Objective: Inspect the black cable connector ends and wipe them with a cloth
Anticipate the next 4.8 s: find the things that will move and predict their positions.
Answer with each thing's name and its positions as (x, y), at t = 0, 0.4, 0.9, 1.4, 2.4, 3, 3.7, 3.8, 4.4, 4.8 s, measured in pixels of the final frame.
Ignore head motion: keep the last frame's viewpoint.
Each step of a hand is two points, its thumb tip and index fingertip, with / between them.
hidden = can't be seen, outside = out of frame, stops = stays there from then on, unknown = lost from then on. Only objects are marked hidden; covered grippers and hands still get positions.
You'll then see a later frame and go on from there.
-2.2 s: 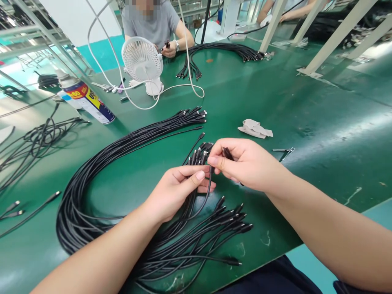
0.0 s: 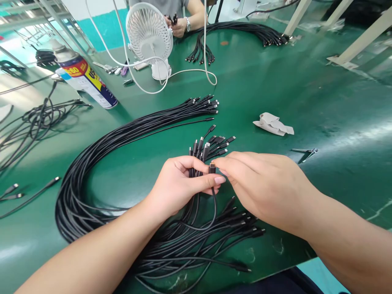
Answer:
light gray cloth: (273, 125) (273, 125) (273, 125) (273, 125) (266, 122) (270, 116) (263, 110) (262, 108) (233, 167) (240, 195)
slim black pen-like tool: hidden (237, 167) (259, 148) (285, 153) stops
left hand: (226, 180)/(210, 180) (226, 177)/(209, 176) (221, 170)/(207, 170) (221, 167)/(209, 169) (216, 163)/(209, 167) (216, 163)/(210, 168) (222, 164)/(215, 172) (221, 163)/(214, 171) (221, 165)/(214, 169) (213, 166)/(210, 169)
right hand: (230, 173)/(216, 169) (225, 170)/(218, 173) (231, 152)/(238, 159) (256, 129)/(248, 133) (269, 120)/(268, 124) (252, 143)/(261, 143) unknown

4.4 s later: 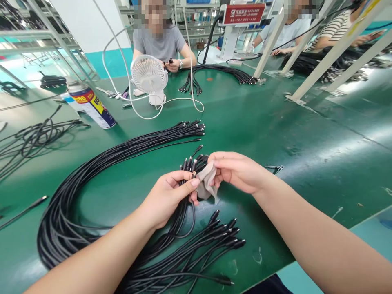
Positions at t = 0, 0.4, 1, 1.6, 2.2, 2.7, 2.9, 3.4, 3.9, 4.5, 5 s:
bunch of black cables: (188, 170) (187, 170) (185, 168) (185, 185) (186, 186) (182, 181) (183, 183) (182, 182) (185, 184) (183, 179) (184, 180)
light gray cloth: (207, 181) (213, 203) (204, 194) (197, 186) (201, 185) (202, 179) (204, 182) (205, 180) (206, 185) (207, 177) (206, 177)
left hand: (204, 181)/(200, 184) (195, 181)/(195, 184) (198, 177)/(197, 178) (208, 195)/(200, 195) (200, 198)/(204, 196) (197, 191)/(198, 189) (198, 194)/(199, 189) (203, 195)/(198, 192) (207, 198)/(198, 196) (203, 193)/(198, 193) (206, 190)/(197, 192)
right hand: (207, 166)/(209, 172) (195, 181)/(193, 182) unknown

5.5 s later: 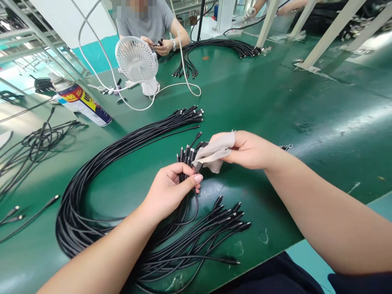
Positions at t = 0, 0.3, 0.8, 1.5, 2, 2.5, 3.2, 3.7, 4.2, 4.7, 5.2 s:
bunch of black cables: (186, 167) (187, 166) (188, 166) (191, 168) (193, 167) (195, 169) (193, 170) (187, 167) stops
light gray cloth: (214, 151) (208, 162) (206, 163) (208, 164) (212, 155) (231, 124) (207, 156) (209, 153) (210, 164) (209, 166) (211, 159)
left hand: (205, 176)/(196, 180) (207, 178)/(200, 185) (210, 178)/(201, 188) (211, 183)/(200, 190) (206, 178)/(200, 189) (202, 181)/(203, 194) (203, 180)/(202, 193) (203, 172)/(201, 169) (209, 181)/(205, 183) (211, 186)/(203, 186) (209, 182)/(200, 181)
right hand: (212, 154)/(205, 157) (202, 177)/(199, 170) (199, 171)/(200, 173) (201, 175)/(200, 171) (209, 152)/(208, 159) (236, 111)/(222, 116) (202, 168)/(199, 165) (207, 161)/(198, 162) (203, 173)/(203, 173) (202, 172)/(197, 174) (199, 162)/(202, 163)

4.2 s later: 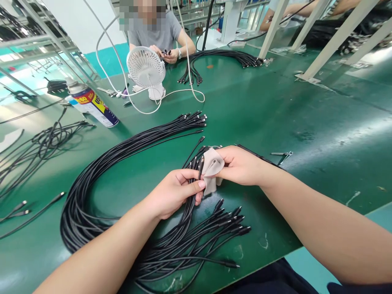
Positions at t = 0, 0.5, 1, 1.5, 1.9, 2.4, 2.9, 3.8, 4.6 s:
light gray cloth: (212, 167) (211, 169) (213, 163) (206, 159) (228, 141) (213, 168) (216, 169) (219, 166) (225, 152)
left hand: (211, 183)/(207, 186) (213, 189)/(205, 188) (211, 184)/(203, 183) (209, 172)/(203, 183) (202, 171)/(202, 183) (202, 176)/(198, 186) (208, 175)/(202, 171) (211, 172)/(205, 183) (208, 173)/(199, 179)
right hand: (205, 175)/(205, 176) (205, 174)/(200, 177) (202, 165)/(204, 166) (210, 161)/(209, 165) (219, 135)/(219, 144) (207, 183)/(200, 173) (206, 167)/(206, 169) (206, 172)/(209, 166) (218, 145)/(213, 147)

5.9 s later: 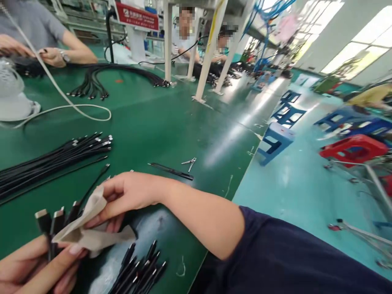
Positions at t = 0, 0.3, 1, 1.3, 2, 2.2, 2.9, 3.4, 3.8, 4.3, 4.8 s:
bunch of black cables: hidden (58, 234) (61, 235) (57, 234) (55, 237) (54, 240) (65, 241) (62, 236) (56, 237) stops
light gray cloth: hidden (95, 219) (97, 215) (100, 209) (107, 181) (106, 188) (97, 226) (101, 215) (99, 212) (92, 218) (101, 215)

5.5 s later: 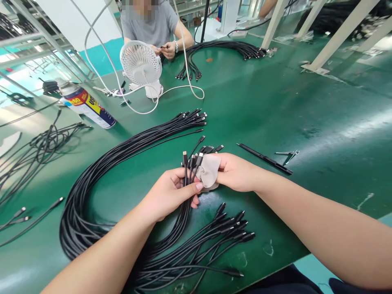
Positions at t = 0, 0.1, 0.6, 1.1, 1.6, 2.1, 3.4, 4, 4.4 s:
light gray cloth: (209, 171) (209, 171) (208, 174) (210, 183) stops
left hand: (209, 189)/(200, 186) (209, 191)/(199, 188) (208, 191)/(199, 190) (207, 189)/(199, 188) (210, 196)/(201, 193) stops
right hand: (202, 181)/(197, 181) (203, 178)/(198, 181) (204, 180)/(200, 182) (207, 183)/(202, 190) (205, 186)/(200, 192) (208, 184)/(198, 185) (205, 189)/(198, 181) (204, 183)/(200, 186) (203, 182)/(199, 184)

